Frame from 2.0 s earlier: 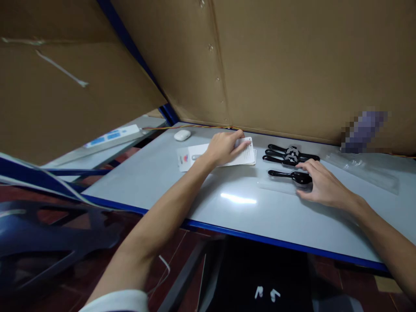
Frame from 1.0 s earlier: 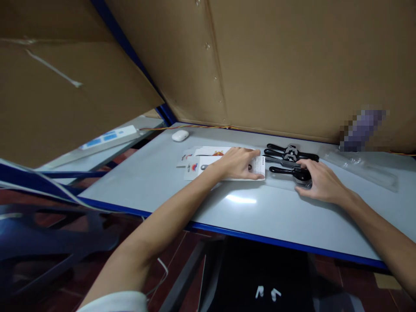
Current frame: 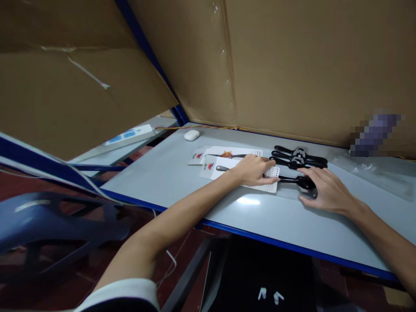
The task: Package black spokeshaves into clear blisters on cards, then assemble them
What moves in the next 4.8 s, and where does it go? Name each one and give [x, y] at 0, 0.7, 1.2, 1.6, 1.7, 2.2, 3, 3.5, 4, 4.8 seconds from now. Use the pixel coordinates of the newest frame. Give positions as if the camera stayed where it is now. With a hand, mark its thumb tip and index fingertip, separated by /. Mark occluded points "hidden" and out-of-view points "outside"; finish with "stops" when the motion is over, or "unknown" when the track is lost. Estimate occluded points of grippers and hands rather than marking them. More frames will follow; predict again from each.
white and yellow backing card: [240, 173] [243, 178] [241, 171] [237, 171] [240, 173] [252, 182] [270, 181] [272, 182] [252, 150] [228, 137]
black spokeshave: [304, 182] [300, 185] [295, 182] [291, 180] [289, 182] [281, 186] hidden hidden hidden [230, 135]
clear plastic blister: [296, 189] [294, 193] [294, 189] [292, 189] [290, 191] [284, 193] hidden hidden hidden hidden
left hand: [280, 179]/[267, 172] [288, 179]/[275, 176] [283, 169]/[268, 172] [281, 170]/[266, 171] [285, 173]/[270, 173] [299, 189]/[287, 181] [287, 174]/[275, 174] [287, 178]/[275, 176] [259, 147]/[257, 144] [240, 139]/[239, 134]
right hand: [301, 193]/[296, 171] [295, 197]/[290, 174] [301, 189]/[306, 174] [309, 185]/[314, 193] [306, 185]/[308, 193] [292, 197]/[294, 200] [299, 193]/[286, 183] [295, 192]/[288, 186] [336, 157]/[337, 166] [355, 164]/[356, 156]

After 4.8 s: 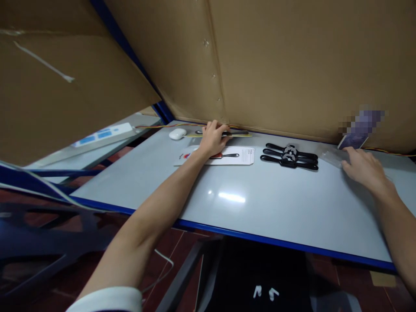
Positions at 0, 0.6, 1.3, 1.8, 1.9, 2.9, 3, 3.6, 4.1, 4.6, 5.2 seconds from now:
black spokeshave: [289, 162] [289, 162] [288, 162] [286, 169] [286, 171] [288, 174] [288, 174] [289, 169] [291, 166] [289, 171] [294, 170]
clear plastic blister: [348, 162] [288, 156] [287, 165] [285, 172] [285, 175] [287, 174] [288, 173] [289, 169] [289, 165] [286, 176] [292, 176]
left hand: [230, 136]/[229, 132] [248, 143]/[248, 145] [270, 168]/[273, 152] [269, 175]/[273, 159] [268, 176]/[273, 160] [271, 176]/[276, 163] [272, 177]/[276, 164] [265, 166]/[274, 161] [266, 157]/[266, 157] [261, 156]/[257, 153] [246, 148]/[242, 148]
right hand: [344, 160]/[345, 151] [297, 164]/[296, 157] [298, 171]/[299, 157] [295, 181]/[295, 166] [294, 183]/[295, 168] [296, 184]/[288, 164] [302, 180]/[289, 163] [307, 174]/[292, 160] [308, 173]/[299, 169] [310, 176]/[304, 176] [318, 170]/[312, 167]

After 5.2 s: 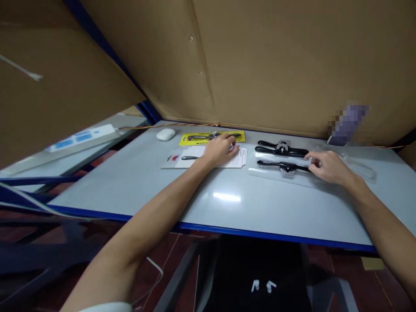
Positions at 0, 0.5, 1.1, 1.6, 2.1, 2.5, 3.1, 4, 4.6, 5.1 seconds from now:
white and yellow backing card: [205, 157] [203, 154] [215, 160] [213, 164] [212, 168] [215, 167] [231, 173] [254, 170] [257, 168] [260, 169]
black spokeshave: [287, 166] [285, 164] [286, 165] [288, 166] [288, 166] [287, 167] [277, 176] hidden hidden hidden
clear plastic blister: [285, 172] [283, 170] [285, 171] [286, 173] [286, 173] [286, 173] [276, 183] [297, 176] hidden hidden
left hand: [238, 147]/[234, 147] [235, 136]/[228, 145] [255, 154]/[242, 154] [253, 155]/[243, 158] [246, 152]/[240, 161] [251, 153]/[246, 160] [276, 169]/[267, 166] [276, 165]/[268, 164] [267, 163]/[259, 163] [266, 168]/[258, 162]
right hand: [310, 165]/[303, 163] [301, 158]/[302, 162] [300, 158]/[302, 161] [303, 159]/[300, 161] [302, 158]/[301, 161] [302, 158]/[300, 162] [285, 168]/[283, 174] [283, 177]/[284, 173] [288, 175]/[291, 172] [289, 175]/[289, 174]

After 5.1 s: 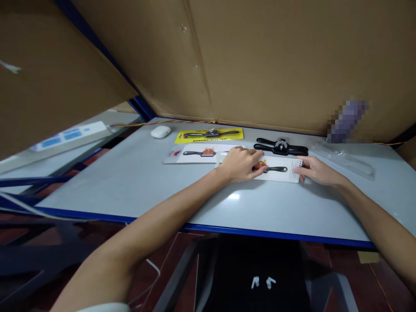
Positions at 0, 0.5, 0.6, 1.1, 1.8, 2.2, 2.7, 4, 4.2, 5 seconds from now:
white and yellow backing card: [259, 167] [259, 164] [257, 157] [210, 124] stops
black spokeshave: [280, 149] [280, 149] [280, 149] [280, 149] [280, 149] [280, 149] [281, 160] [279, 155] [290, 147] [289, 172]
clear plastic blister: hidden hidden hidden [340, 158] [329, 144] [285, 144] [284, 157] [275, 151] [287, 144] [288, 181]
left hand: [266, 165]/[257, 160] [260, 166]/[261, 157] [254, 156]/[257, 149] [208, 125]/[212, 116] [230, 136]/[234, 129] [261, 161]/[262, 146] [259, 162]/[265, 159] [264, 156]/[248, 162] [242, 137]/[238, 145] [227, 138]/[228, 142]
right hand: [289, 172]/[289, 172] [291, 165]/[288, 159] [300, 153]/[293, 153] [326, 152]/[332, 144] [328, 143]/[334, 138] [299, 152]/[298, 145] [289, 161]/[291, 156] [295, 162]/[285, 146] [304, 156]/[296, 140] [291, 171]/[294, 176]

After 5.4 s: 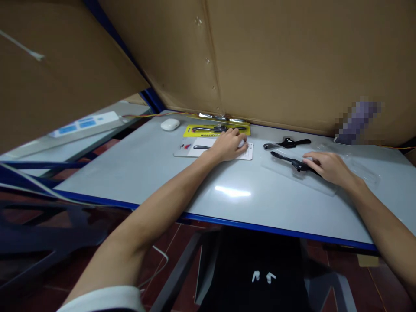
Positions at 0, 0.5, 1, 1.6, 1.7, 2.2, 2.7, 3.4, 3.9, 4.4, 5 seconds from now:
white and yellow backing card: [214, 149] [215, 153] [223, 151] [222, 155] [221, 156] [224, 154] [224, 162] [234, 165] [233, 162] [232, 160] [247, 167]
black spokeshave: [299, 166] [302, 170] [301, 165] [300, 164] [301, 163] [299, 165] [299, 164] [293, 168] [284, 167] [276, 167] [291, 177]
clear plastic blister: [298, 173] [299, 178] [297, 173] [297, 170] [297, 170] [296, 172] [296, 172] [291, 176] [286, 174] [282, 177] [290, 182]
left hand: [247, 144]/[245, 141] [250, 141]/[245, 145] [258, 137]/[250, 142] [259, 150]/[251, 149] [259, 151]/[251, 150] [259, 145]/[250, 143] [261, 152]/[252, 154] [271, 157]/[271, 154] [276, 161]/[266, 158] [277, 166]/[258, 159] [289, 170]/[276, 166]
right hand: [305, 160]/[302, 162] [305, 160]/[301, 166] [304, 156]/[301, 161] [303, 155]/[300, 160] [304, 155]/[301, 160] [302, 156]/[299, 160] [303, 155]/[300, 160] [296, 161]/[292, 163] [301, 160]/[306, 162] [294, 170]/[293, 173] [276, 182]/[288, 180]

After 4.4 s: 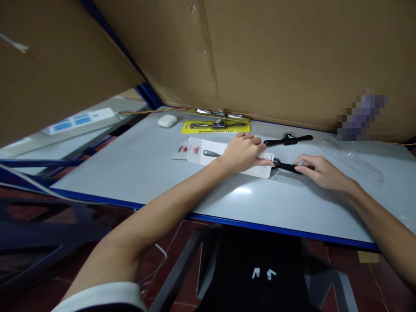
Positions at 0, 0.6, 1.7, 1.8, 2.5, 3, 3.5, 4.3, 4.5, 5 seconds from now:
white and yellow backing card: [230, 158] [245, 164] [251, 167] [252, 167] [224, 135] [223, 139] stops
black spokeshave: [276, 165] [292, 174] hidden hidden [230, 132] [228, 136] stops
black spokeshave: [289, 140] [289, 140] [289, 140] [289, 140] [289, 140] [289, 140] [289, 141] [287, 143] [287, 143] [286, 150]
clear plastic blister: [282, 174] [290, 179] hidden hidden hidden hidden hidden hidden hidden hidden
clear plastic blister: hidden hidden hidden hidden [344, 155] [350, 152] [296, 151] [301, 146] [298, 146] [291, 146]
left hand: [277, 163]/[257, 156] [289, 168]/[276, 164] [279, 167]/[264, 160] [279, 169]/[264, 160] [236, 135]/[245, 135] [251, 141]/[248, 140] [270, 161]/[268, 159] [281, 179]/[293, 166] [284, 181]/[292, 170] [269, 155]/[273, 153]
right hand: [294, 167]/[293, 171] [276, 180]/[288, 178] [288, 176]/[287, 171] [288, 174]/[287, 171] [331, 151]/[338, 145] [336, 146]/[346, 149] [305, 153]/[304, 140] [305, 150]/[307, 135] [303, 150]/[305, 137] [304, 148]/[309, 134]

